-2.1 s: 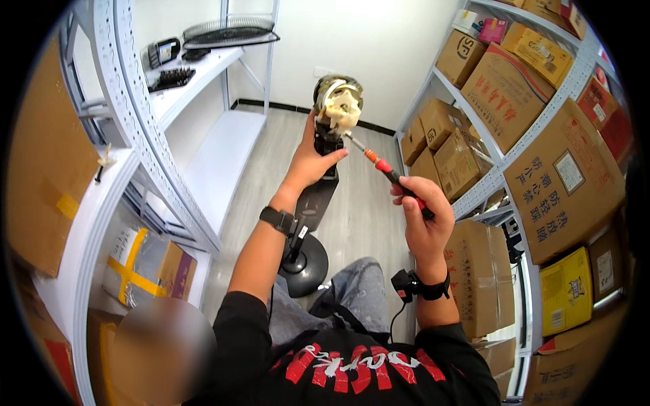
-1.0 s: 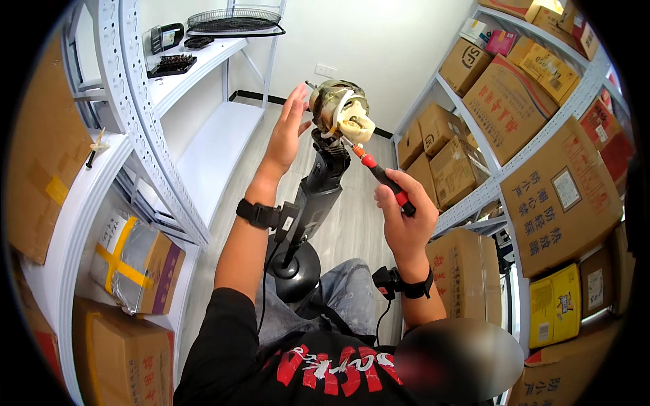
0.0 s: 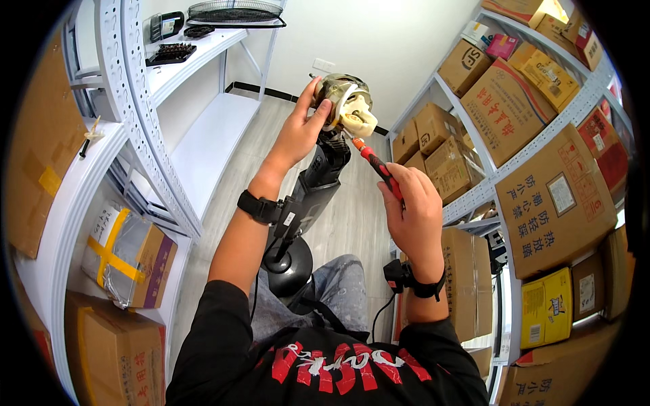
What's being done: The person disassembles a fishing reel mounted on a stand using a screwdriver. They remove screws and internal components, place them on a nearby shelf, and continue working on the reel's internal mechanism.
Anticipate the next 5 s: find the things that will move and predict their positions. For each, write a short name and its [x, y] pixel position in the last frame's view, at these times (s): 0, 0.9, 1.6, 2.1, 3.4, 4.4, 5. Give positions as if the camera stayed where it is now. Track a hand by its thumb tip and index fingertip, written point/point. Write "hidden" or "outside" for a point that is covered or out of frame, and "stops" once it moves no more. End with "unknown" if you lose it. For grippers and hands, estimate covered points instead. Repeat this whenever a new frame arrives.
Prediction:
left hand: [329, 101]/[321, 78] [331, 117]/[310, 87] stops
right hand: [379, 182]/[391, 170] [379, 179]/[383, 170] [376, 185]/[380, 171] [368, 188]/[375, 170] [374, 188]/[381, 170] stops

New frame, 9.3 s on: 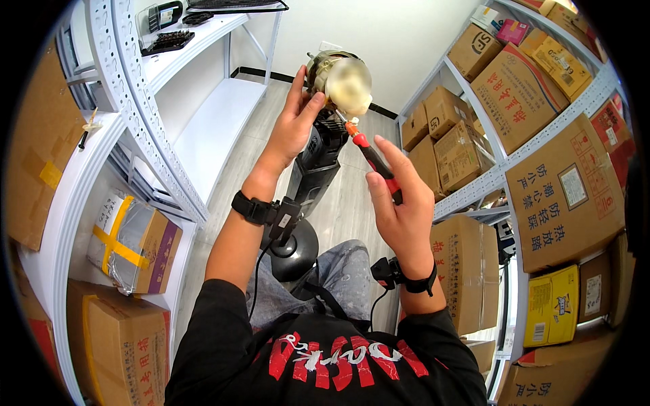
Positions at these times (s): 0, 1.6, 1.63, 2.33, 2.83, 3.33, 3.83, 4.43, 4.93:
red and black screwdriver: [370, 153] [372, 156] [372, 156] [355, 189] [355, 212] [415, 184] [469, 158] [486, 168] [480, 156]
small metal screw: hidden hidden hidden [308, 145] [262, 129] hidden hidden hidden hidden
left hand: [318, 94]/[304, 69] [318, 96]/[304, 68] [316, 96]/[301, 69] [300, 147]/[304, 136] [257, 129]/[257, 123] [182, 59]/[178, 58] [169, 56]/[167, 55] [174, 60]/[176, 57] [174, 37]/[176, 33]
right hand: [370, 175]/[375, 149] [380, 182]/[378, 165] [380, 182]/[378, 165] [370, 217]/[369, 204] [379, 230]/[374, 218] [430, 190]/[424, 184] [482, 166]/[478, 159] [501, 176]/[501, 171] [493, 164]/[492, 158]

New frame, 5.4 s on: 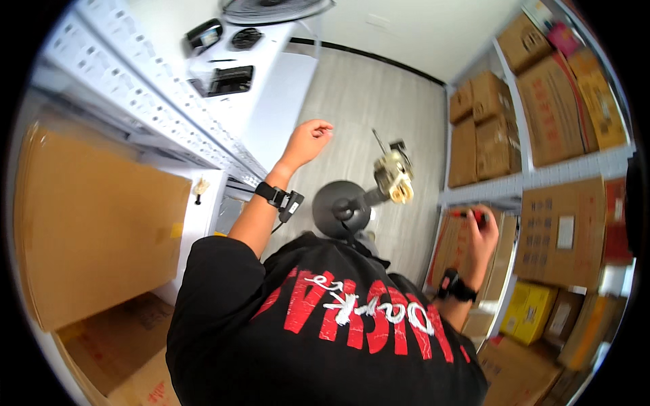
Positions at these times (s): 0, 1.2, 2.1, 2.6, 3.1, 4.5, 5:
red and black screwdriver: [471, 215] [408, 199] [413, 202] [413, 207] [411, 209] [412, 210] [426, 207]
cream plastic gearbox: [401, 190] [400, 191] [402, 193] [402, 196] [401, 198] [400, 201] [411, 200]
left hand: [329, 134]/[330, 129] [380, 179]/[403, 159] stops
right hand: [469, 213]/[473, 213] [389, 199]/[406, 188] [393, 200]/[407, 194] [393, 203]/[406, 196] [393, 205]/[406, 200] [390, 208]/[406, 205] [405, 207]/[415, 197]

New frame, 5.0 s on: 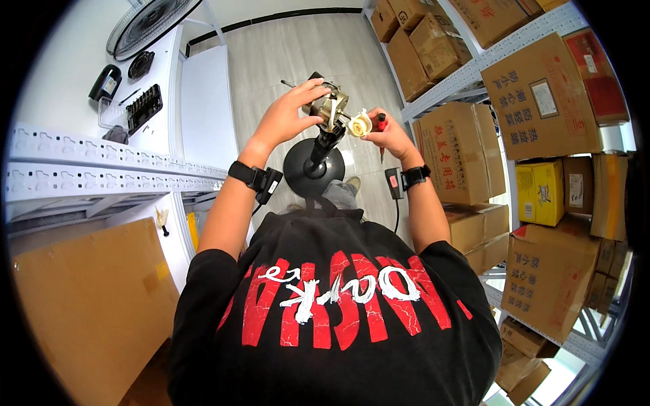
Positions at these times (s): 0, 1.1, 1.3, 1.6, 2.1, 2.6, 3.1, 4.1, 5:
red and black screwdriver: [382, 126] [384, 124] [379, 122] [380, 109] [379, 93] [378, 94] [376, 96] [403, 125] [396, 93]
cream plastic gearbox: [360, 126] [360, 118] [363, 116] [366, 96] [359, 82] [361, 86] [362, 83] [387, 111] [396, 83]
left hand: [319, 120]/[329, 91] [312, 117]/[328, 90] [312, 118]/[329, 90] [311, 118]/[328, 90] [311, 117]/[329, 89] [312, 117]/[329, 91] [313, 116]/[330, 90] [337, 154]/[343, 134] [369, 116]/[351, 97]
right hand: [360, 136]/[366, 121] [366, 131]/[362, 105] [356, 129]/[362, 106] [362, 109]/[362, 97] [355, 94]/[364, 88] [360, 96]/[361, 84] [361, 94]/[363, 76] [384, 123]/[385, 109] [387, 101]/[376, 88]

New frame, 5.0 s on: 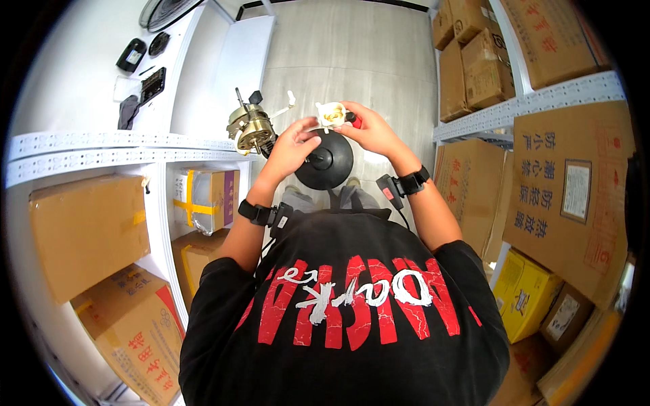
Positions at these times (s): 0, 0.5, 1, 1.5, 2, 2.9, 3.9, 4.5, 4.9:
red and black screwdriver: [354, 121] [306, 104] [234, 116] [313, 37] [337, 49] [362, 64] [348, 135] [354, 196] [365, 210]
cream plastic gearbox: [331, 115] [268, 107] [187, 131] [128, 206] [150, 209] [147, 216] stops
left hand: [317, 140]/[310, 114] [278, 136]/[252, 98] [204, 149]/[179, 126] [135, 207]/[138, 201] [163, 209]/[151, 212] [163, 216]/[154, 225] [271, 154]/[260, 130] [296, 148]/[268, 120] [295, 146]/[280, 128]
right hand: [335, 130]/[334, 110] [284, 123]/[272, 90] [224, 138]/[202, 106] [290, 48]/[280, 31] [309, 50]/[309, 35] [336, 69]/[334, 56] [331, 131]/[335, 138] [340, 192]/[341, 192] [351, 205]/[352, 205]

